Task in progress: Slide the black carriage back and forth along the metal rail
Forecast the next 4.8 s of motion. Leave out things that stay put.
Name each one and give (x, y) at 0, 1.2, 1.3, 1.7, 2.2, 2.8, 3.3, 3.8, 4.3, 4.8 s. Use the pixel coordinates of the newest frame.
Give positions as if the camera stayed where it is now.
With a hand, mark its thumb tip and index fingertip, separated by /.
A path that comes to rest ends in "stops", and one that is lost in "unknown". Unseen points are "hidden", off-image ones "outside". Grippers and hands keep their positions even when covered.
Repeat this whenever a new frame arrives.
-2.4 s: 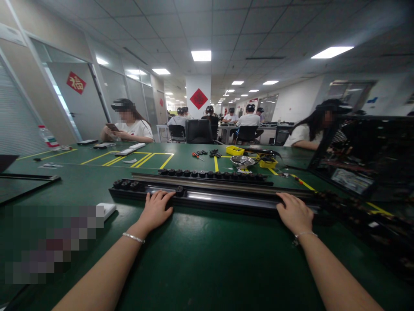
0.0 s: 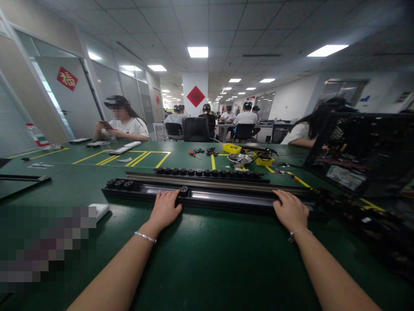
small black carriage: (184, 190) (187, 190) (189, 190) (190, 191) (193, 191) (194, 191) (195, 191) stops
left hand: (179, 204)/(179, 191) (182, 205)/(183, 193) (182, 205)/(184, 193) (182, 205)/(185, 193) (183, 207)/(188, 193) (187, 209)/(189, 194) (187, 209)/(190, 193) stops
right hand: (279, 200)/(273, 192) (278, 200)/(273, 192) (278, 200)/(273, 192) (278, 200)/(273, 192) (278, 200)/(274, 192) (278, 200)/(273, 192) (279, 200)/(274, 192) (278, 200)/(273, 192) (242, 208)/(234, 200) (212, 209)/(203, 198)

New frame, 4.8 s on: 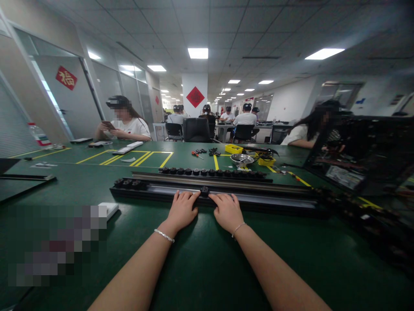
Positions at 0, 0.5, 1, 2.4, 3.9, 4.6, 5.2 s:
small black carriage: (204, 191) (206, 191) (207, 192) (209, 191) (212, 192) (215, 191) (216, 192)
right hand: (218, 207)/(209, 197) (218, 208)/(209, 197) (218, 209)/(210, 197) (220, 209)/(211, 197) (223, 208)/(214, 198) (225, 208)/(217, 199) (228, 208)/(219, 200)

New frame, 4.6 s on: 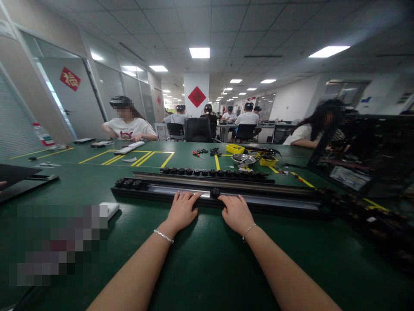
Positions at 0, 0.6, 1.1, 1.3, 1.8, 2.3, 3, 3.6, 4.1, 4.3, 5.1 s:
small black carriage: (215, 192) (217, 192) (219, 193) (220, 193) (221, 193) (223, 193) (226, 194) (227, 194) (228, 193) stops
right hand: (226, 208)/(218, 199) (228, 208)/(219, 200) (231, 209)/(222, 201) (232, 209)/(223, 201) (232, 209)/(224, 201) (234, 208)/(225, 202) (236, 206)/(229, 202) (237, 205)/(230, 201) (239, 205)/(230, 201) (239, 204)/(231, 201) (243, 202)/(235, 202)

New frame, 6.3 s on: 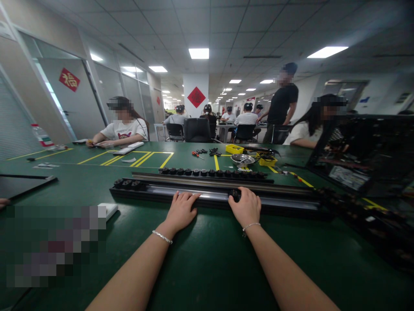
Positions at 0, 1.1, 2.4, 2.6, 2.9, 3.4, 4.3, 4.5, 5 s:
small black carriage: (236, 194) (240, 195) (244, 194) (245, 195) (246, 195) (248, 195) (252, 195) stops
right hand: (233, 196)/(238, 189) (238, 197)/(241, 190) (241, 198)/(247, 193) (243, 198)/(247, 194) (244, 198)/(247, 192) (246, 198)/(250, 193) (250, 198)/(254, 193) stops

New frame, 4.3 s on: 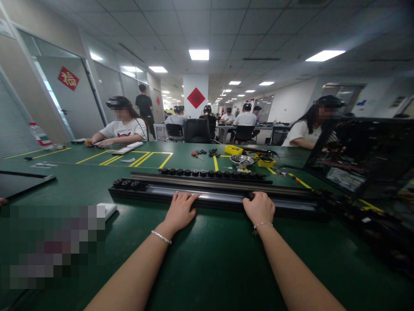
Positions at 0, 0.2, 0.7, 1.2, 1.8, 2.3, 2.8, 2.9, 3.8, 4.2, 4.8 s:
small black carriage: (250, 196) (252, 197) (253, 197) (255, 196) (258, 196) (261, 197) (262, 197) (264, 198) (266, 198) (269, 200) (272, 199)
right hand: (249, 199)/(252, 194) (250, 200)/(253, 194) (251, 200)/(253, 195) (252, 200)/(256, 193) (256, 200)/(258, 193) (258, 200)/(262, 194) (260, 200)/(263, 194) (260, 200)/(266, 195) (261, 200)/(265, 198) (263, 201)/(269, 198) (267, 201)/(271, 197)

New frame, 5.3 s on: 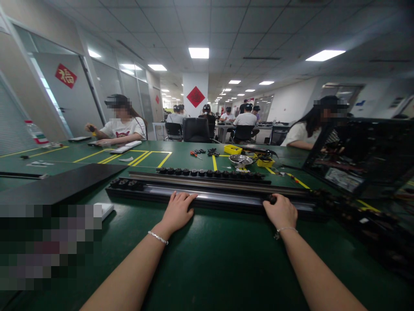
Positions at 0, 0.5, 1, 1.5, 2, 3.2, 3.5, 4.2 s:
small black carriage: (272, 200) (275, 199) (279, 200) (281, 200) (282, 200) (284, 200) (286, 200) (290, 201)
right hand: (268, 201)/(273, 196) (270, 201)/(275, 197) (274, 201)/(280, 196) (275, 202)/(281, 196) (276, 202)/(281, 197) (279, 202)/(283, 196) (281, 202)/(285, 196) (284, 202)/(291, 197)

